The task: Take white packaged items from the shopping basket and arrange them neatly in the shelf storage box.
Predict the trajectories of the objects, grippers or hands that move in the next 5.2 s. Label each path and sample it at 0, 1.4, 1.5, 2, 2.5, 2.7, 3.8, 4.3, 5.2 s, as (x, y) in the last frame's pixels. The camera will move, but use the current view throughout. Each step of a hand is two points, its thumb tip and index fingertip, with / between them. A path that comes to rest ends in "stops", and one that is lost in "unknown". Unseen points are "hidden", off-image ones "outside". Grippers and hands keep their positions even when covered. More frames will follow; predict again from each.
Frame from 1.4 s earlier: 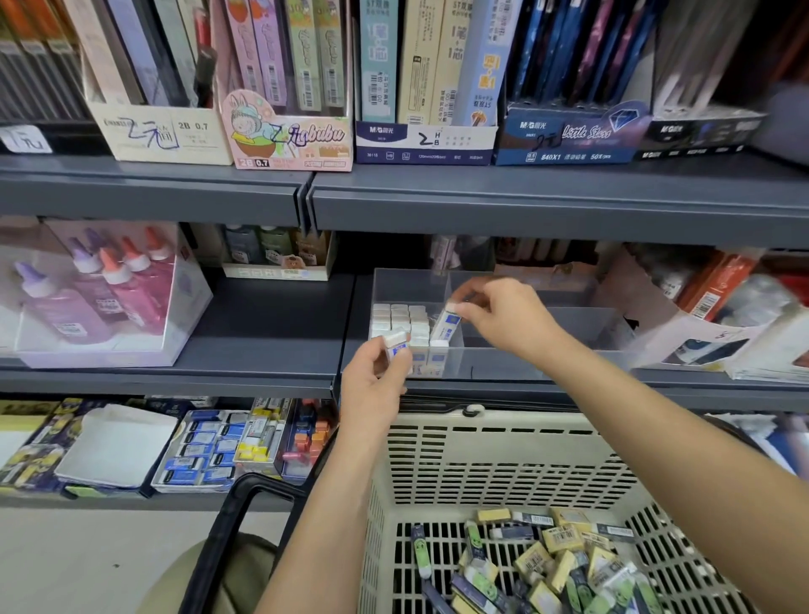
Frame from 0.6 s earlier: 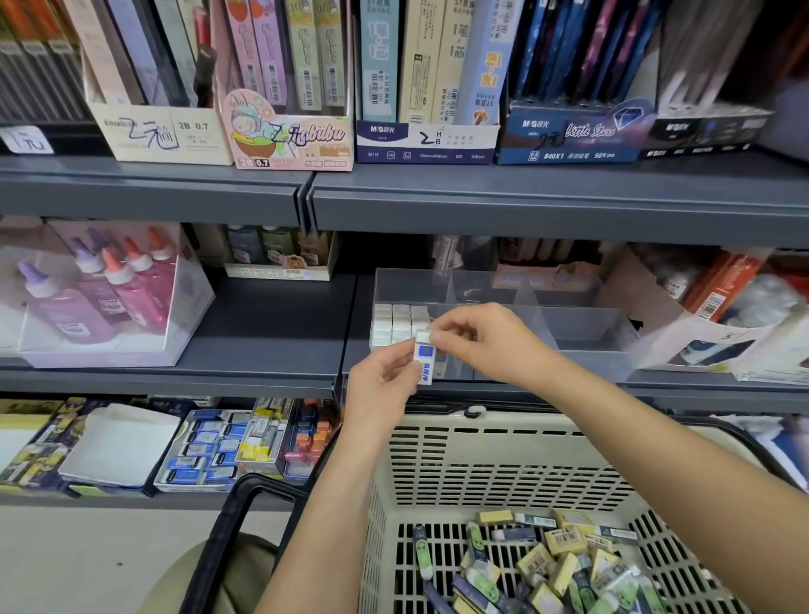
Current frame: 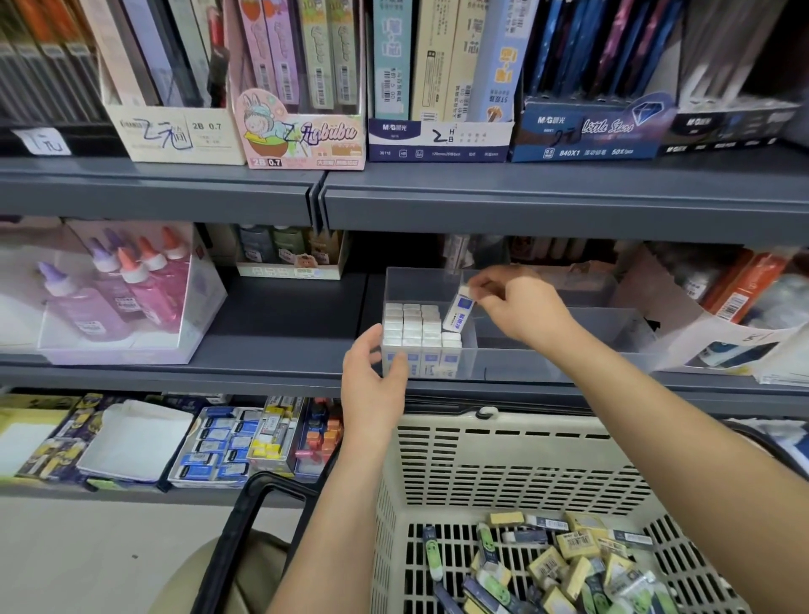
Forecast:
white eraser with blue label: (459, 311) (451, 327) stops
white eraser with blue label: hidden hidden hidden hidden hidden hidden hidden outside (551, 588)
white eraser with blue label: hidden hidden hidden hidden hidden hidden hidden (548, 585) (505, 542)
white eraser with blue label: hidden hidden hidden hidden hidden hidden (518, 582) (512, 604) (499, 581)
white eraser with blue label: hidden hidden hidden hidden hidden hidden (506, 544) (508, 561) (490, 542)
left hand: (400, 351)/(382, 324) (560, 540)/(570, 522) (563, 585)/(563, 557) outside/(557, 567) (493, 600)/(489, 552) (503, 570)/(496, 544) (536, 559)/(525, 559) (535, 591)/(524, 577) (531, 571)/(505, 547)
right hand: (475, 288)/(466, 287) (629, 603)/(622, 557) outside/(626, 557) outside/(577, 565) outside/(558, 589) outside/(555, 586) (557, 592)/(555, 597) outside (566, 603)/(566, 583)

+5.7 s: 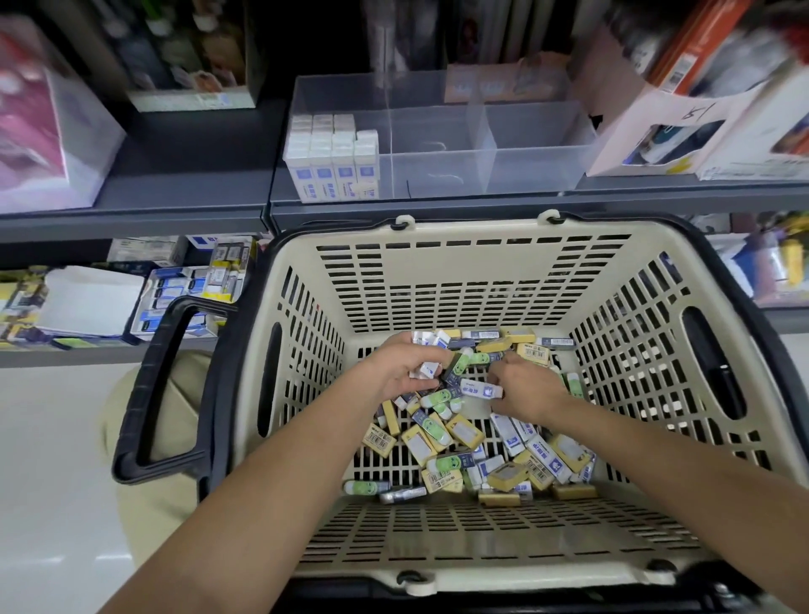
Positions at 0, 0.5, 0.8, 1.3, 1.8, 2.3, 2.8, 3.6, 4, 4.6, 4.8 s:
white eraser with blue label: (480, 390) (453, 284) (408, 167) (375, 96) (371, 140) (362, 129) hidden hidden hidden hidden hidden
white eraser with blue label: (435, 341) (430, 255) (353, 190) (332, 183) (335, 181) (342, 182) (356, 168) (373, 102) (364, 124) (368, 134) (362, 127)
white eraser with blue label: (427, 368) (412, 239) (326, 170) (307, 161) (309, 162) (314, 156) (323, 160) (315, 155) (315, 155) (322, 160) (327, 160)
white eraser with blue label: (421, 339) (397, 236) (313, 175) (288, 165) (290, 165) (297, 161) (304, 162) (287, 157) (285, 158) (291, 159) (298, 157)
left hand: (458, 355)/(442, 341) (454, 261)/(445, 242) (362, 169)/(355, 161) (339, 155)/(322, 151) (339, 152)/(327, 152) (343, 160)/(335, 146) (352, 161)/(349, 148) (320, 149)/(318, 143) (317, 148)/(316, 148) (321, 153)/(325, 153) (331, 165)/(334, 158)
right hand: (491, 393)/(491, 380) (468, 274)/(461, 263) (430, 143)/(425, 141) (392, 83)/(387, 71) (375, 120)/(367, 133) (357, 102)/(349, 110) (358, 135)/(349, 132) (383, 86)/(372, 81) (368, 116)/(368, 114) (383, 117)/(372, 125) (356, 107)/(351, 115)

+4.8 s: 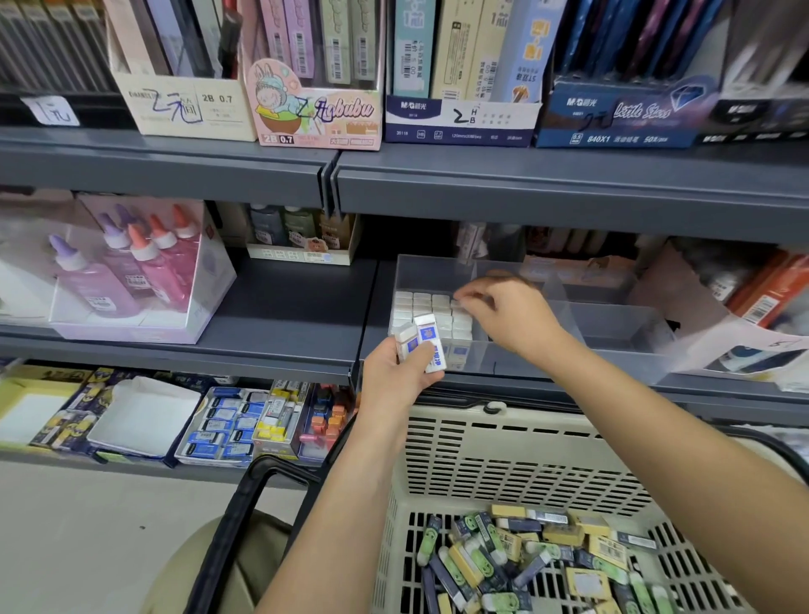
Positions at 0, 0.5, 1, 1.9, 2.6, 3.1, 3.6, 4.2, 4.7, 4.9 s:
white eraser with blue label: (430, 342) (477, 285) (467, 294) (459, 302) (460, 300) (460, 300) (460, 300) hidden hidden hidden
white eraser with blue label: (407, 339) (418, 344) (416, 345) (425, 346) (494, 307) (475, 339) stops
white eraser with blue label: hidden hidden hidden hidden hidden hidden hidden outside outside (549, 604)
left hand: (431, 345)/(434, 338) (420, 341)/(433, 331) (420, 340)/(433, 330) (424, 345)/(439, 331) (408, 336)/(410, 321) (407, 344)/(400, 320) (495, 393)/(503, 384) (525, 580)/(523, 585) outside/(550, 600) (552, 598)/(542, 583)
right hand: (459, 297)/(450, 299) (487, 271)/(489, 272) (476, 284)/(474, 279) (468, 299)/(461, 295) (497, 300)/(505, 294) (470, 337)/(473, 328) (537, 378)/(531, 360) outside/(573, 590) outside/(585, 604) (566, 588)/(562, 581)

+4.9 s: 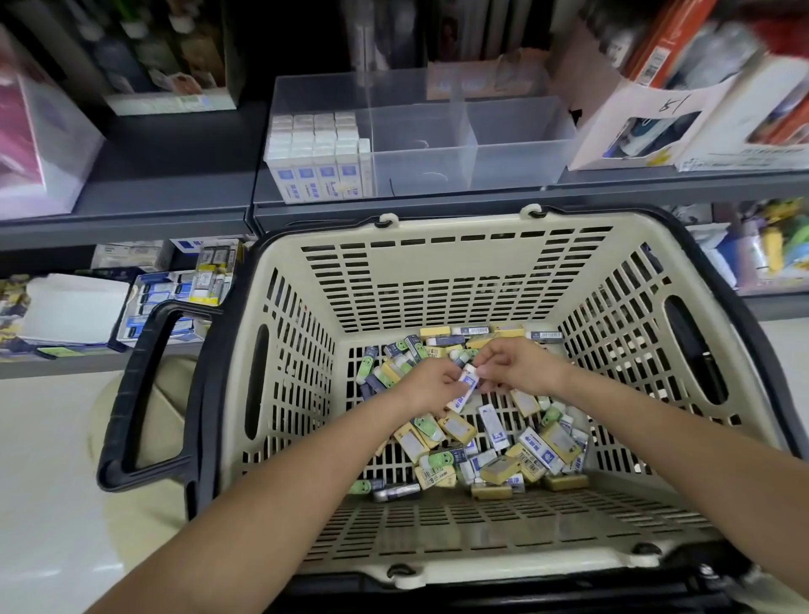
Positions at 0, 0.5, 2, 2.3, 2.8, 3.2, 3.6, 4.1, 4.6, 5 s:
white eraser with blue label: hidden hidden hidden hidden hidden (465, 437) (483, 350) (451, 253) (389, 148) (373, 109)
white eraser with blue label: hidden hidden hidden hidden hidden hidden (461, 369) (423, 268) (330, 187) (322, 179)
white eraser with blue label: (493, 427) (500, 428) (434, 370) (434, 372) (435, 371) (433, 370) (427, 352) (400, 258) (299, 175) (292, 164)
white eraser with blue label: (463, 389) (446, 376) (417, 369) (417, 370) (418, 368) (416, 368) (413, 351) (386, 260) (291, 184) (286, 177)
left hand: (465, 383)/(461, 378) (439, 386)/(436, 371) (440, 375)/(433, 363) (439, 377)/(428, 362) (438, 374)/(424, 357) (438, 371)/(426, 359) (442, 357)/(438, 342) (431, 254)/(436, 246) (332, 177)/(324, 164) (326, 172)/(315, 157)
right hand: (476, 374)/(474, 370) (489, 423)/(488, 406) (454, 468)/(454, 416) (470, 447)/(481, 430) (460, 465)/(446, 418) (460, 462)/(453, 435) (466, 360)/(467, 350) (441, 248)/(436, 238) (409, 130)/(397, 132) (375, 96)/(382, 87)

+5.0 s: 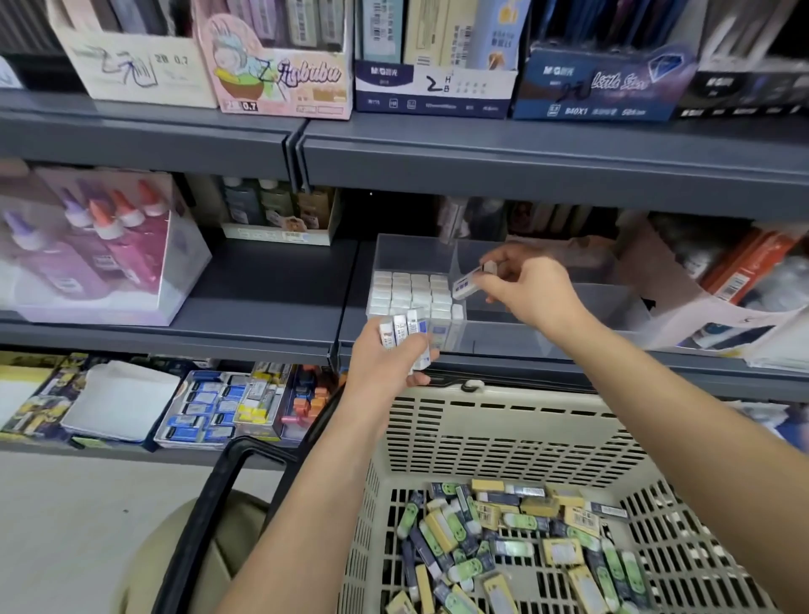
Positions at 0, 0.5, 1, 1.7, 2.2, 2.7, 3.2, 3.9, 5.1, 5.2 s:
white eraser with blue label: (470, 282) (453, 304) hidden hidden hidden hidden hidden hidden hidden hidden
white eraser with blue label: (418, 341) (426, 340) (451, 351) (464, 271) (456, 288) hidden hidden hidden hidden hidden
white eraser with blue label: (401, 332) (407, 335) (430, 344) (412, 334) (419, 331) (416, 301) (388, 264) hidden (381, 271) (381, 271)
white eraser with blue label: (387, 335) (390, 337) (411, 341) (393, 335) (384, 332) (363, 325) (351, 317) (372, 312) (384, 263) (384, 263)
left hand: (424, 335)/(414, 320) (426, 333)/(422, 319) (454, 340)/(448, 329) (431, 334)/(422, 322) (415, 324)/(414, 320) (386, 325)/(384, 315) (354, 324)/(352, 310) (371, 318)/(370, 298) (389, 309)/(377, 288) (404, 319)/(395, 298)
right hand: (475, 273)/(481, 266) (444, 292)/(452, 301) (442, 317)/(446, 325) (467, 257)/(472, 250) (450, 276)/(450, 273) (421, 268)/(418, 268) (388, 258)/(382, 262) (367, 279)/(368, 290) (440, 267)/(422, 258) (486, 298)/(469, 291)

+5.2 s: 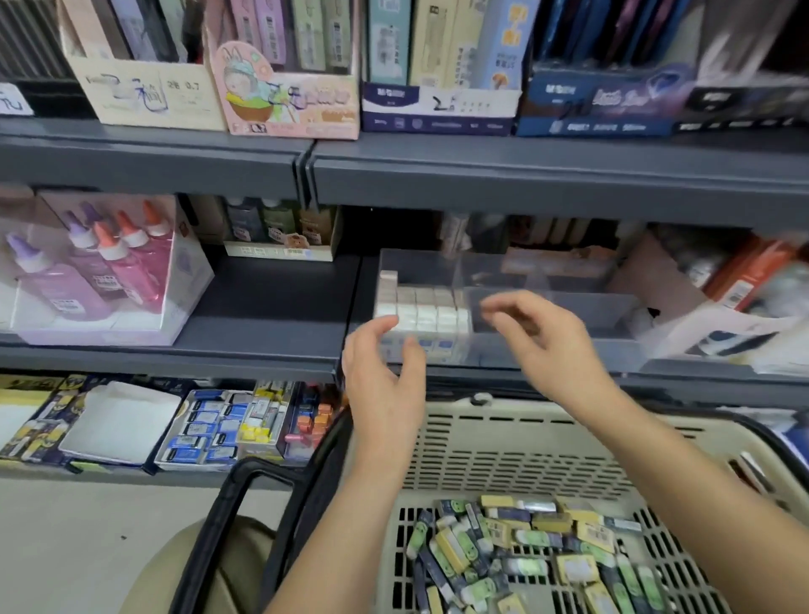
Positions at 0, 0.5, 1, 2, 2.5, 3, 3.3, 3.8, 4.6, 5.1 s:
white eraser with blue label: hidden outside outside (503, 572) (513, 569) (525, 565) (531, 563) (524, 567) (506, 534) (509, 546)
white eraser with blue label: hidden outside outside outside outside outside outside (529, 613) (520, 578) (515, 594)
white eraser with blue label: hidden outside outside outside outside outside outside outside (545, 573) (539, 590)
left hand: (413, 334)/(403, 313) (505, 538)/(507, 541) outside (515, 585)/(505, 563) (534, 612)/outside (552, 590)/(552, 588) (556, 581)/(548, 579) (555, 585)/(546, 582) (541, 552)/(544, 547) (539, 569)/(547, 564)
right hand: (494, 312)/(477, 305) (537, 604)/(532, 598) outside outside outside outside outside outside (554, 592)/(556, 589) outside

